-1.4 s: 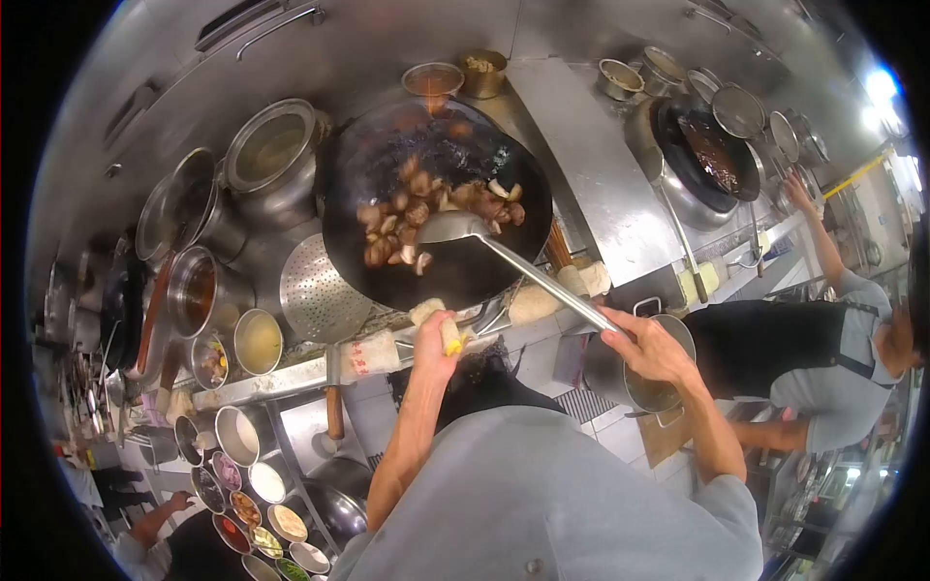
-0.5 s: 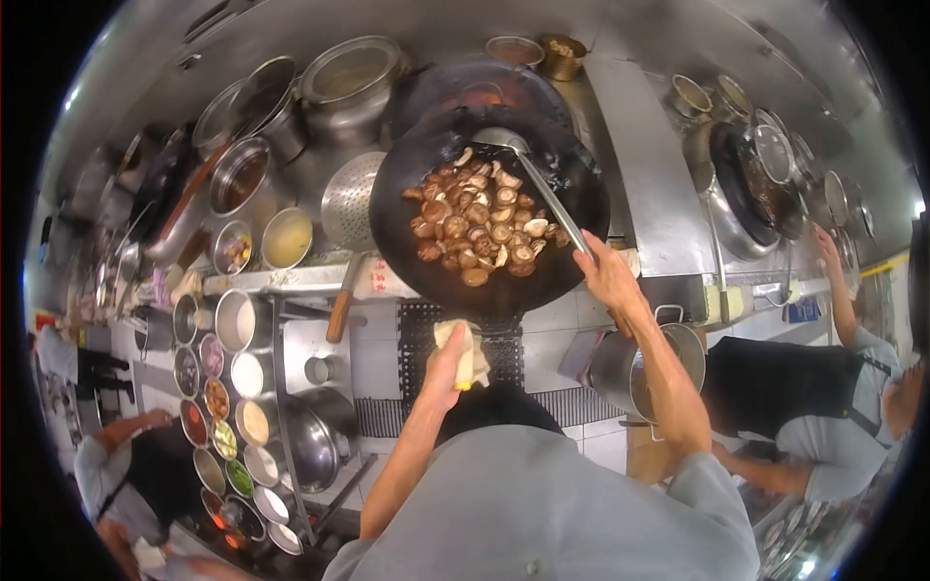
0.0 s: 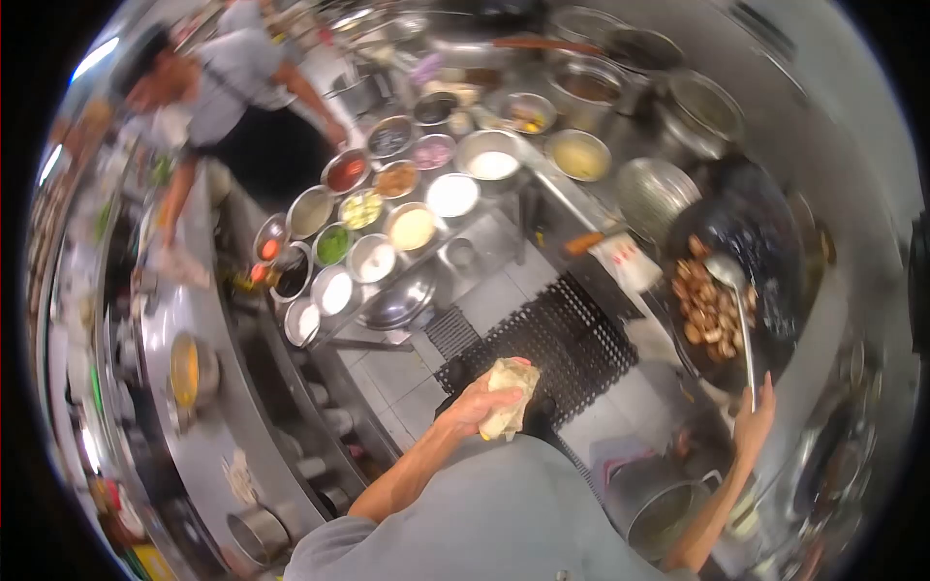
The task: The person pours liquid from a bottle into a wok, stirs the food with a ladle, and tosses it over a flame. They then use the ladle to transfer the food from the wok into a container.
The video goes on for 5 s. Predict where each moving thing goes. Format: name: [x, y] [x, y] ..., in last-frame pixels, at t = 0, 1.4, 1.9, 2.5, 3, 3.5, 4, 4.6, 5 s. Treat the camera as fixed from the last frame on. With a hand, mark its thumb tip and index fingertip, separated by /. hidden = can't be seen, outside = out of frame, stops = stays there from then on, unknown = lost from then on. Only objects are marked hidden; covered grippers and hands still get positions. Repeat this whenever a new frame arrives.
long steel ladle with wooden grip: [744, 327] [747, 352] stops
folded yellow and white cloth: [509, 395] [326, 349] [483, 384] [482, 368] [485, 370] [496, 368] [490, 367] [463, 364] [486, 361]
sauce bottle with orange cap: [270, 253] [569, 236] [789, 366] [774, 333] [808, 340] [776, 362] [767, 333] [792, 347] [793, 351]
left hand: [525, 387]/[528, 355] [323, 341]/[337, 308] [496, 381]/[518, 345] [501, 362]/[513, 334] [499, 355]/[510, 339] [511, 360]/[522, 333] [508, 356]/[519, 333] [475, 345]/[484, 336] [498, 347]/[505, 339]
right hand: [752, 382]/[771, 360] [555, 236]/[587, 186] [774, 369]/[794, 368] [767, 350]/[787, 328] [797, 349]/[813, 344] [770, 377]/[787, 361] [757, 348]/[779, 332] [780, 357]/[798, 346] [784, 365]/[799, 357]

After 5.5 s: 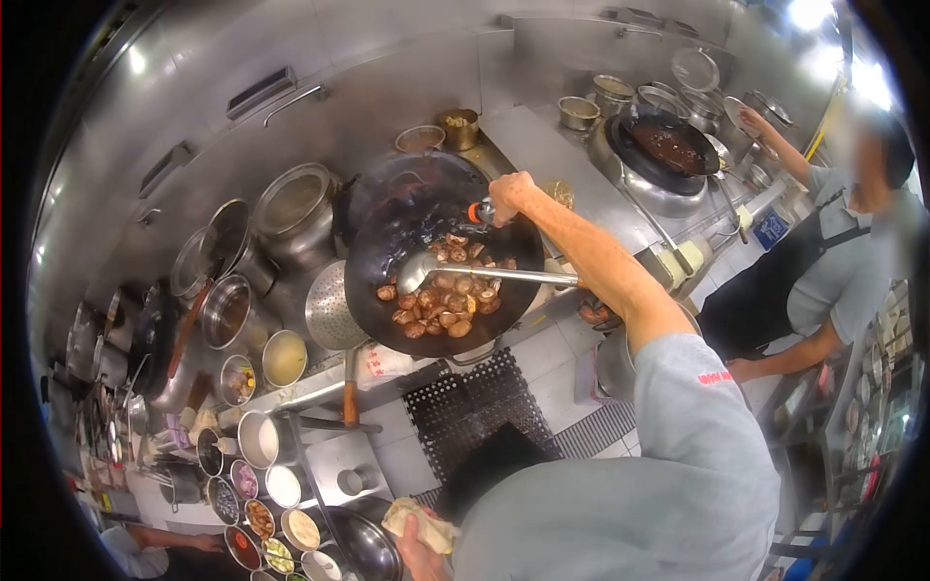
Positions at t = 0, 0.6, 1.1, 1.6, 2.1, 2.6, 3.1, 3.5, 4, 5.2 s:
folded yellow and white cloth: [421, 524] [422, 529] [413, 543] [385, 574] [380, 577] [381, 554] [403, 536] [408, 547] outside outside
sauce bottle with orange cap: [494, 209] [493, 218] [522, 245] [466, 282] [445, 291] [499, 296] [502, 283] [516, 280] [353, 364] outside
left hand: [410, 512]/[409, 500] [410, 517]/[411, 506] [400, 530]/[403, 520] [371, 565]/[375, 553] [367, 568]/[371, 557] [371, 542]/[377, 532] [399, 521]/[400, 509] [402, 536]/[399, 520] outside outside
right hand: [499, 228]/[503, 204] [499, 238]/[499, 214] [529, 261]/[529, 229] [472, 306]/[470, 264] [448, 312]/[447, 271] [506, 313]/[501, 274] [508, 303]/[506, 265] [522, 293]/[519, 257] [341, 382]/[338, 355] outside

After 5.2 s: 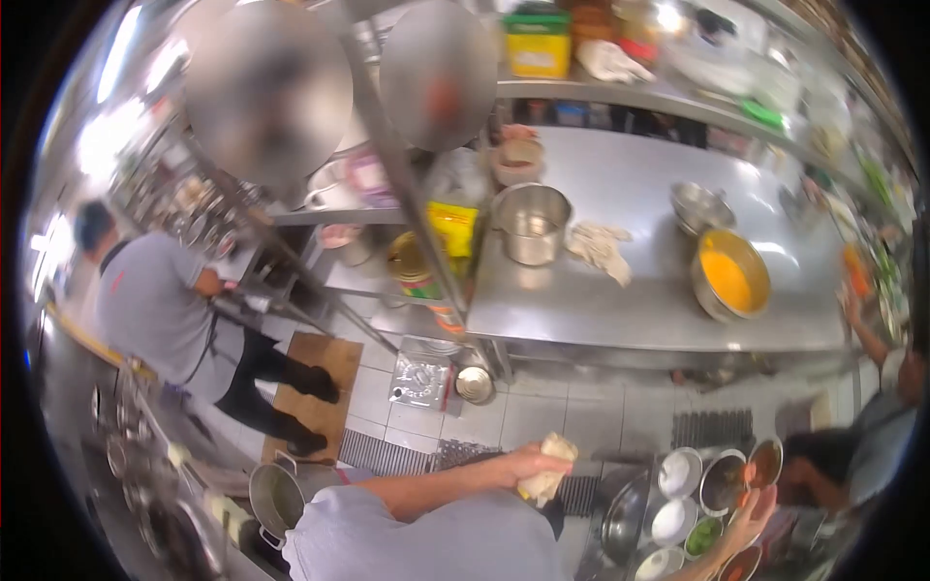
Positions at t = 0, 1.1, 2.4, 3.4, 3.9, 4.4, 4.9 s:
folded yellow and white cloth: [548, 468] [475, 431] [319, 562] outside outside outside outside
crumpled white rag: [599, 248] [596, 295] hidden hidden hidden hidden hidden
left hand: [576, 464]/[579, 453] [470, 420]/[468, 410] [306, 564]/[307, 553] outside unknown
right hand: [759, 484]/[775, 476] [569, 280]/[575, 271] [326, 515]/[325, 512] outside unknown

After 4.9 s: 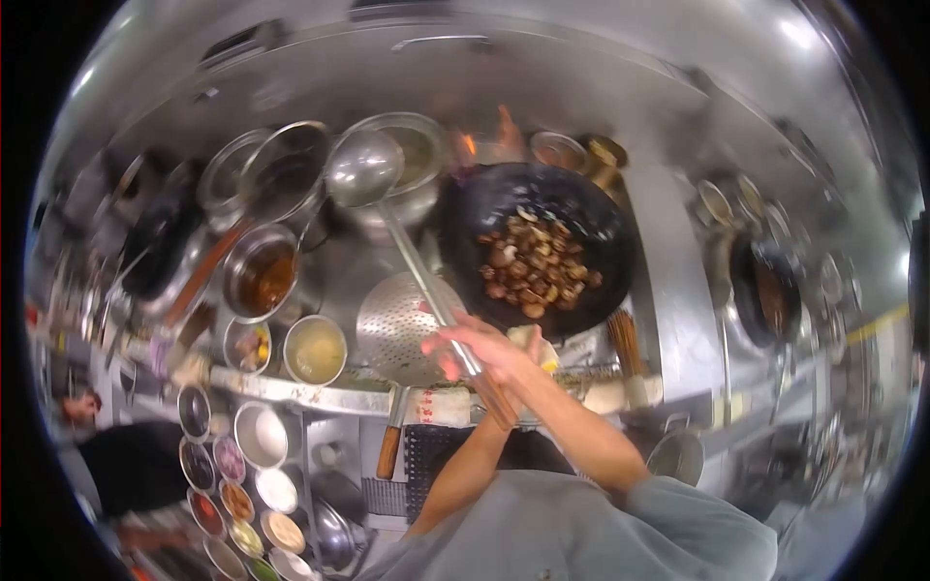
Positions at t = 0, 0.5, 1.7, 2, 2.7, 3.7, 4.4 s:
black wok: [536, 250] [541, 250] [570, 304] [563, 299] [558, 298] [547, 255] [564, 284]
long steel ladle with wooden grip: [414, 264] [612, 346] [635, 362] [624, 323] [628, 323] [608, 268] [622, 309]
folded yellow and white cloth: [533, 346] [535, 344] [560, 406] [556, 430] [552, 423] [540, 350] [563, 374]
left hand: [529, 312]/[538, 317] [549, 318]/[546, 317] [578, 378]/[574, 376] [576, 404]/[570, 392] [571, 397]/[563, 387] [556, 322]/[555, 327] [582, 345]/[577, 342]
right hand: [440, 326]/[429, 308] [642, 397]/[646, 370] [695, 395]/[685, 375] [658, 369]/[658, 345] [668, 373]/[669, 348] [608, 304]/[612, 293] [659, 352]/[657, 327]

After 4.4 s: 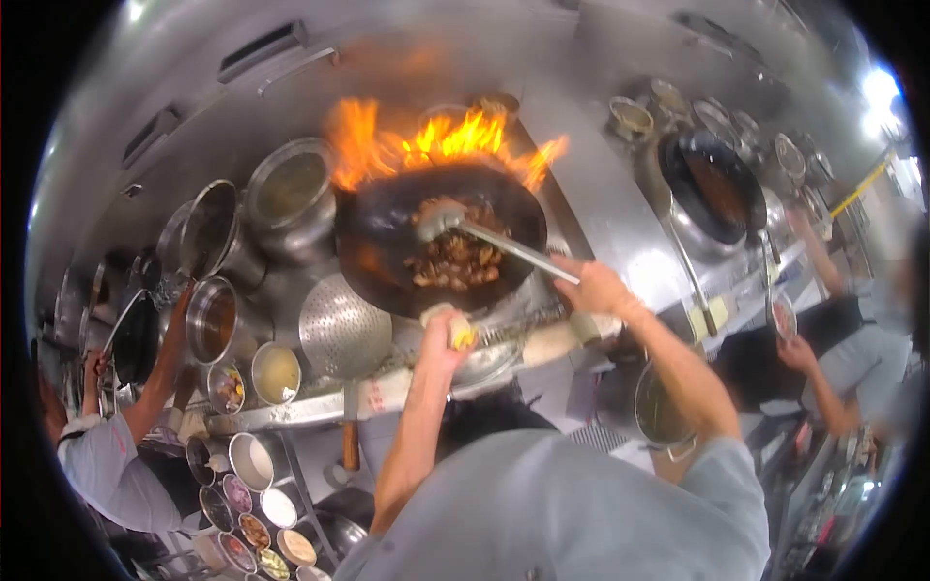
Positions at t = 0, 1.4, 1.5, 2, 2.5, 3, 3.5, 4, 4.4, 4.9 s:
black wok: [440, 240] [447, 253] [441, 236] [429, 223] [421, 219] [440, 243] [449, 244] [453, 255] [441, 248] [425, 219]
long steel ladle with wooden grip: [504, 244] [516, 258] [537, 268] [505, 226] [451, 210] [499, 239] [517, 262] [526, 286] [530, 261] [480, 230]
folded yellow and white cloth: [450, 325] [455, 364] [443, 334] [437, 307] [435, 309] [449, 329] [461, 350] [451, 358] [445, 349] [433, 308]
left hand: [459, 291]/[456, 290] [465, 339]/[464, 335] [453, 311]/[454, 312] [446, 275]/[447, 278] [440, 274]/[444, 281] [457, 295]/[456, 294] [471, 326]/[469, 323] [462, 335]/[461, 333] [455, 329]/[454, 325] [440, 268]/[444, 276]
right hand: [559, 275]/[550, 250] [586, 297]/[582, 272] [611, 306]/[606, 282] [519, 255]/[522, 246] [471, 228]/[470, 223] [553, 268]/[545, 244] [570, 296]/[563, 279] [593, 299]/[583, 282] [601, 300]/[598, 275] [511, 262]/[510, 243]

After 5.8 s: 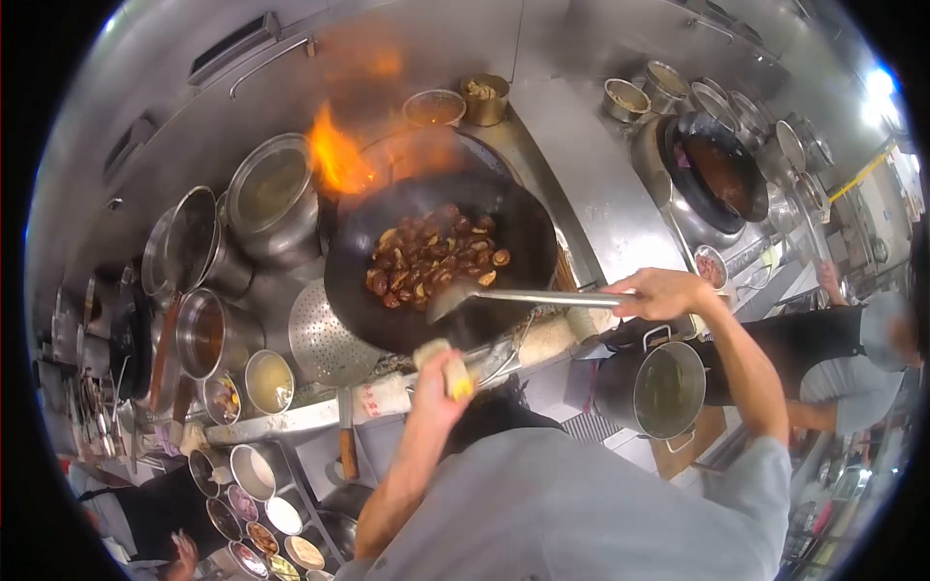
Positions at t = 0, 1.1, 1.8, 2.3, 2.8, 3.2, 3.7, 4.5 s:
black wok: [440, 261] [420, 247] [402, 224] [409, 224] [439, 272] [441, 264] [438, 240] [406, 227]
long steel ladle with wooden grip: [527, 296] [534, 281] [469, 230] [445, 260] [524, 275] [503, 267] [506, 280] [474, 233]
folded yellow and white cloth: [445, 367] [430, 351] [422, 320] [425, 319] [446, 372] [465, 397] [435, 350] [418, 321]
left hand: [451, 345]/[452, 344] [441, 332]/[442, 330] [420, 286]/[431, 290] [433, 280]/[435, 285] [453, 343]/[448, 338] [476, 365]/[471, 355] [447, 335]/[446, 334] [422, 278]/[429, 286]
right hand: [613, 306]/[598, 290] [614, 324]/[609, 296] [493, 267]/[493, 264] [488, 276]/[486, 255] [613, 303]/[599, 277] [561, 306]/[555, 281] [571, 306]/[561, 288] [503, 266]/[511, 244]

